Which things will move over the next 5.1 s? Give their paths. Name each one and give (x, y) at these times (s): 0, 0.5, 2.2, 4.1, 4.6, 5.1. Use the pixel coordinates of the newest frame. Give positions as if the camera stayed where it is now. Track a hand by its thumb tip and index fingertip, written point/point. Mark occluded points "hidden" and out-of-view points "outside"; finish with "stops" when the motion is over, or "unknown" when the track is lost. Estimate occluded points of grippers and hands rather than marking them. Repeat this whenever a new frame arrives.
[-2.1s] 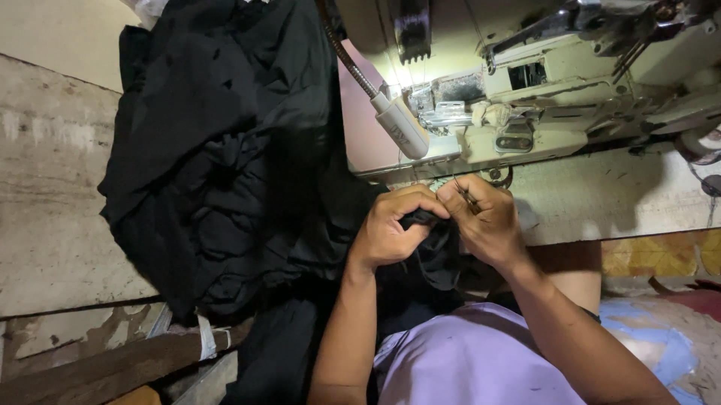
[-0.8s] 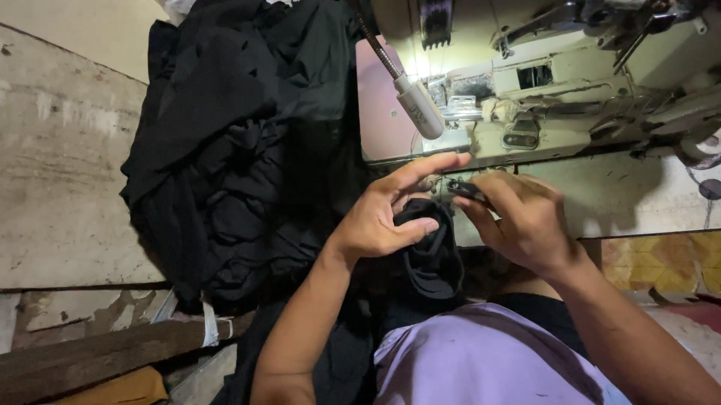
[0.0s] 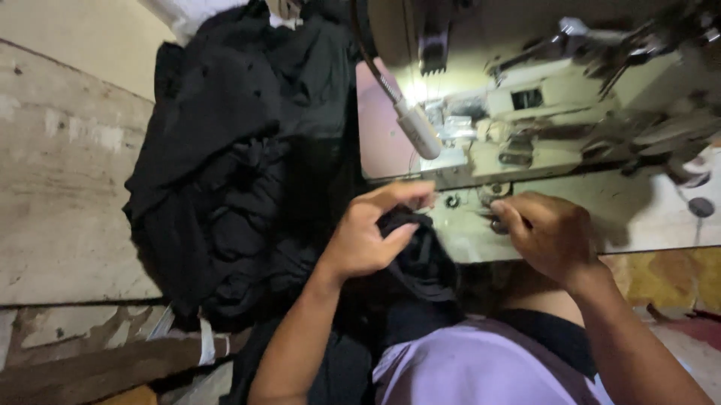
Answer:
black garment: (411, 259) (353, 282) (462, 206) (59, 250) (89, 243) (134, 232)
orange thread snips: (507, 222) (521, 215) stops
left hand: (411, 225)/(433, 191) (317, 240)/(349, 251) (286, 132)/(297, 150) unknown
right hand: (497, 205)/(503, 209) (389, 263)/(386, 241) (622, 121)/(615, 136) (235, 293)/(264, 239) unknown

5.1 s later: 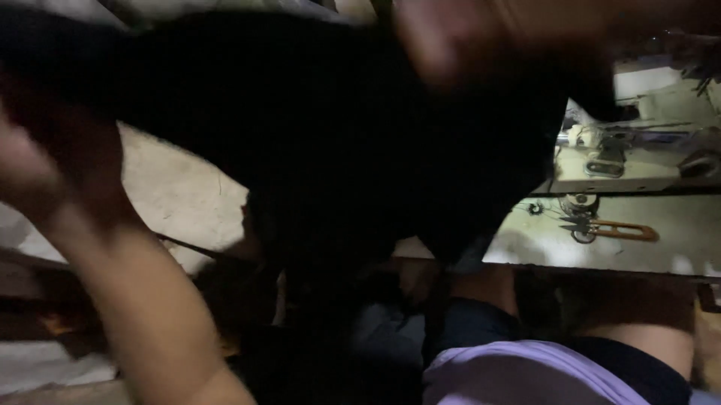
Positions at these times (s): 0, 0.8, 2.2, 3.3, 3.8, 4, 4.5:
black garment: (349, 141) (460, 311) (431, 210) (480, 214) (489, 217) (493, 220) (486, 218)
orange thread snips: (614, 230) (614, 230) (614, 230) (614, 230) (608, 235) (605, 237) (638, 222)
left hand: (91, 99)/(75, 58) (462, 303)/(467, 301) (399, 99)/(405, 88) (516, 149)/(513, 152) (535, 155)/(525, 155) (517, 157)/(528, 153) (521, 152)/(520, 160)
right hand: (619, 204)/(649, 192) (649, 368)/(650, 337) (497, 320)/(503, 312) (520, 195)/(515, 182) (544, 186)/(551, 181) (594, 246)/(606, 231) (631, 234)/(621, 228)

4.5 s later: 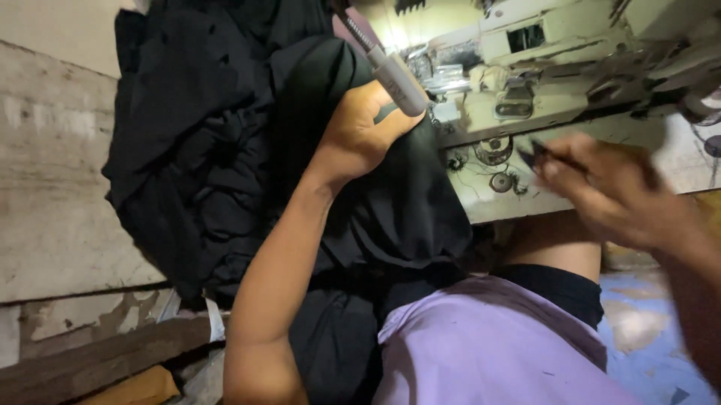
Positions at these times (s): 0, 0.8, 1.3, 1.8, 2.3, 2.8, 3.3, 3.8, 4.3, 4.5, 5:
black garment: (394, 197) (391, 195) (391, 195) (387, 195) (400, 208) (338, 163) (337, 155) (384, 190) (381, 208) (381, 199) (388, 209)
orange thread snips: (552, 159) (444, 110) (440, 103) (521, 168) (537, 177) stops
left hand: (418, 109)/(421, 117) (418, 99)/(429, 92) (425, 102)/(430, 95) (401, 120)/(382, 135) (404, 134)/(396, 114) (439, 185)/(405, 168) (414, 170)/(410, 173) (364, 175)/(377, 174) (387, 138)/(389, 141) (364, 129)/(365, 138) (382, 162)/(396, 158)
right hand: (546, 174)/(537, 167) (441, 113)/(437, 127) (442, 106)/(438, 135) (502, 155)/(509, 166) (423, 155)/(450, 167) (425, 149)/(435, 168) (423, 151)/(448, 163) (470, 126)/(471, 156) (439, 140)/(441, 156) (462, 131)/(467, 147) (450, 162)/(446, 134)

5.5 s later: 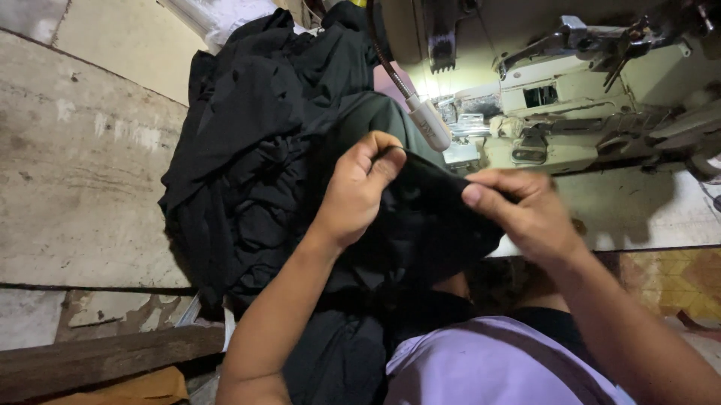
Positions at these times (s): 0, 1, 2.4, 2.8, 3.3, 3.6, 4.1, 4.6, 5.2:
black garment: (406, 225) (398, 223) (402, 217) (406, 218) (412, 215) (410, 220) (405, 215) (406, 214) (400, 208)
left hand: (398, 153)/(405, 158) (398, 164)/(391, 156) (429, 124)/(416, 140) (434, 128)/(425, 135) (443, 127)/(432, 135) (438, 126)/(432, 131) (415, 138)/(416, 135) (416, 123)/(404, 129) (404, 116)/(403, 113)
right hand: (463, 197)/(455, 194) (450, 197)/(442, 195) (452, 185)/(448, 189) (448, 194)/(449, 201) (449, 186)/(446, 195) (450, 185)/(451, 189) (475, 188)/(483, 169) (461, 196)/(457, 213) (453, 177)/(483, 206)

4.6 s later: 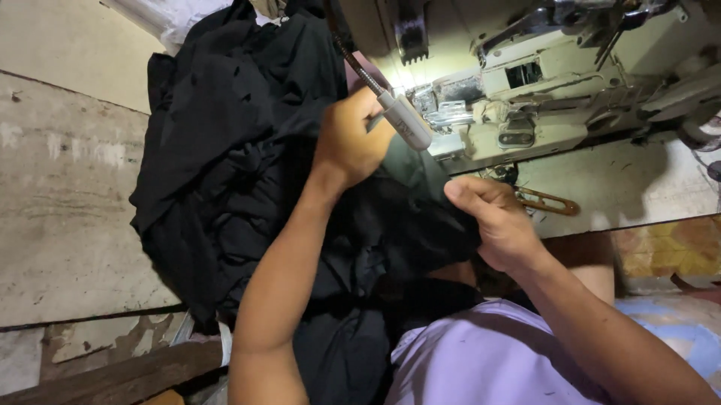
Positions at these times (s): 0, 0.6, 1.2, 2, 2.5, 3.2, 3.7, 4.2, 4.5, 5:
black garment: (394, 214) (388, 204) (390, 200) (398, 206) (327, 152) (376, 204) (384, 204) (407, 211) (409, 211) (403, 217)
left hand: (395, 115)/(384, 122) (383, 105)/(381, 102) (393, 91)/(380, 101) (397, 212)/(391, 204) (367, 215)/(340, 226) (441, 292)/(436, 304) (436, 295)/(437, 299) (397, 170)/(405, 162) (393, 163)/(398, 161) (397, 154)/(406, 147)
right hand: (451, 189)/(447, 208) (440, 169)/(475, 197) (438, 168)/(471, 195) (434, 193)/(421, 190) (341, 242)/(329, 236) (435, 189)/(458, 216) (448, 193)/(447, 192) (451, 176)/(448, 171) (462, 174)/(460, 163) (444, 206)/(436, 191)

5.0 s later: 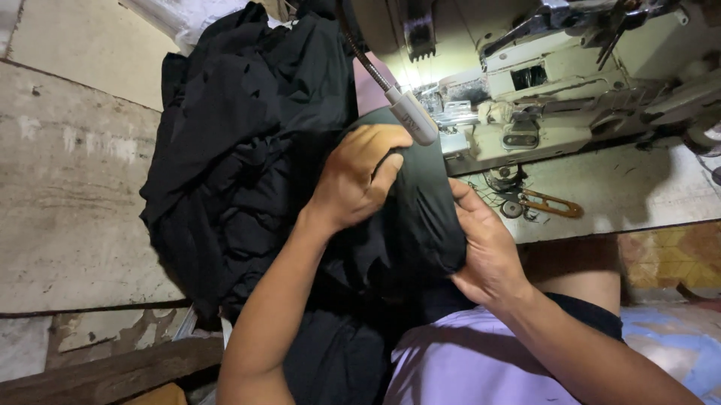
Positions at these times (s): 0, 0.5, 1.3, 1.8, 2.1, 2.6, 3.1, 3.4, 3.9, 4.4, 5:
black garment: (406, 214) (405, 220) (382, 219) (331, 212) (360, 185) (379, 197) (389, 195) (389, 196) (413, 204) (416, 203) (380, 180)
left hand: (400, 151)/(410, 144) (399, 148)/(409, 134) (370, 161)/(407, 144) (302, 211)/(293, 224) (354, 257)/(334, 260) (428, 298)/(407, 296) (440, 294)/(420, 293) (444, 294)/(425, 292) (405, 169)/(409, 150) (404, 165)/(409, 138) (381, 159)/(383, 144)
right hand: (446, 204)/(439, 190) (455, 199)/(439, 195) (436, 168)/(440, 194) (353, 234)/(342, 205) (363, 240)/(346, 225) (447, 201)/(445, 210) (461, 209)/(454, 198) (461, 207)/(459, 190) (443, 196)/(430, 198) (467, 223)/(462, 245) (446, 166)/(444, 200)

